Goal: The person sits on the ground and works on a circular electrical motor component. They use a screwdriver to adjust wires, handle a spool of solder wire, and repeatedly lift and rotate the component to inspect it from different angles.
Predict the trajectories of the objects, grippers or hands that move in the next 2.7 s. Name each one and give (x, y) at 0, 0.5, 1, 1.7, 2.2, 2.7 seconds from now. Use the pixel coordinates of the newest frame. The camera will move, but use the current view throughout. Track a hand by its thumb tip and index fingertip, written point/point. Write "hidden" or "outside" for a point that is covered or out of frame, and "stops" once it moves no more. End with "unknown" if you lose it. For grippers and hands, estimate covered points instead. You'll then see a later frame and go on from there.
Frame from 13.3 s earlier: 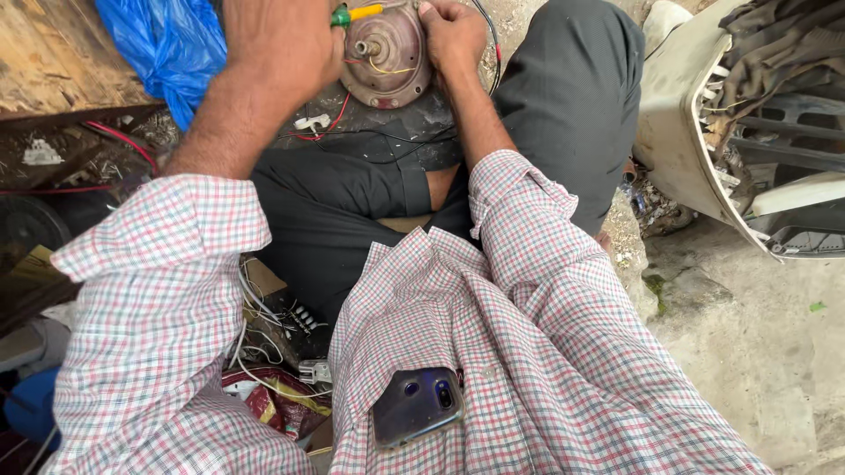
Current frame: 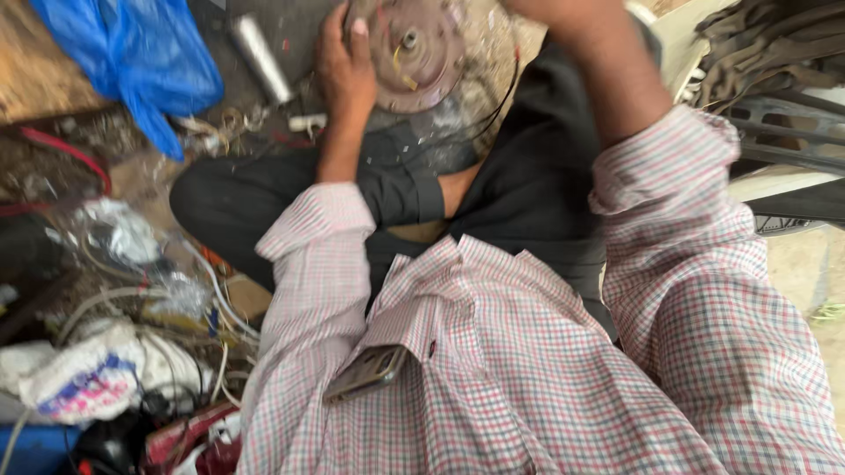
round brown metal motor: (411, 50) (417, 41) (416, 38) (414, 39) (411, 40) (425, 41)
left hand: (355, 16)/outside (362, 0)/outside outside outside outside outside

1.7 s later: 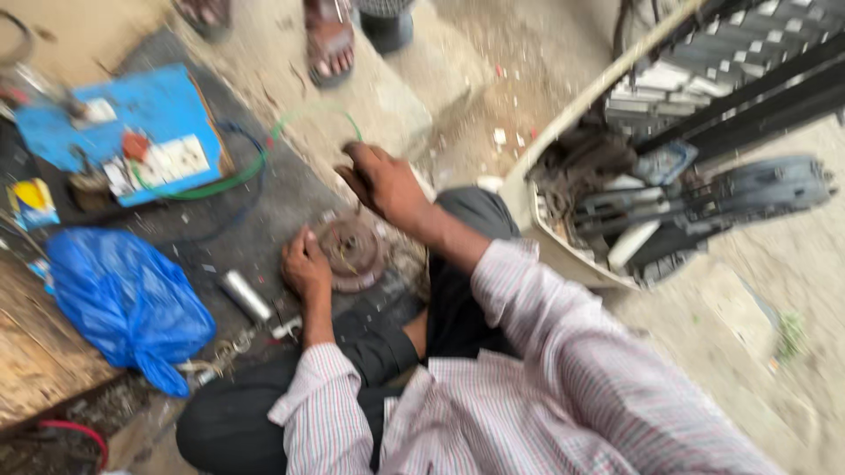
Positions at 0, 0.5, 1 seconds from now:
yellow and green screwdriver: (359, 185) (372, 184) (392, 184)
right hand: (340, 173)/(337, 144) (362, 177)/(369, 154) (396, 183)/(410, 174)

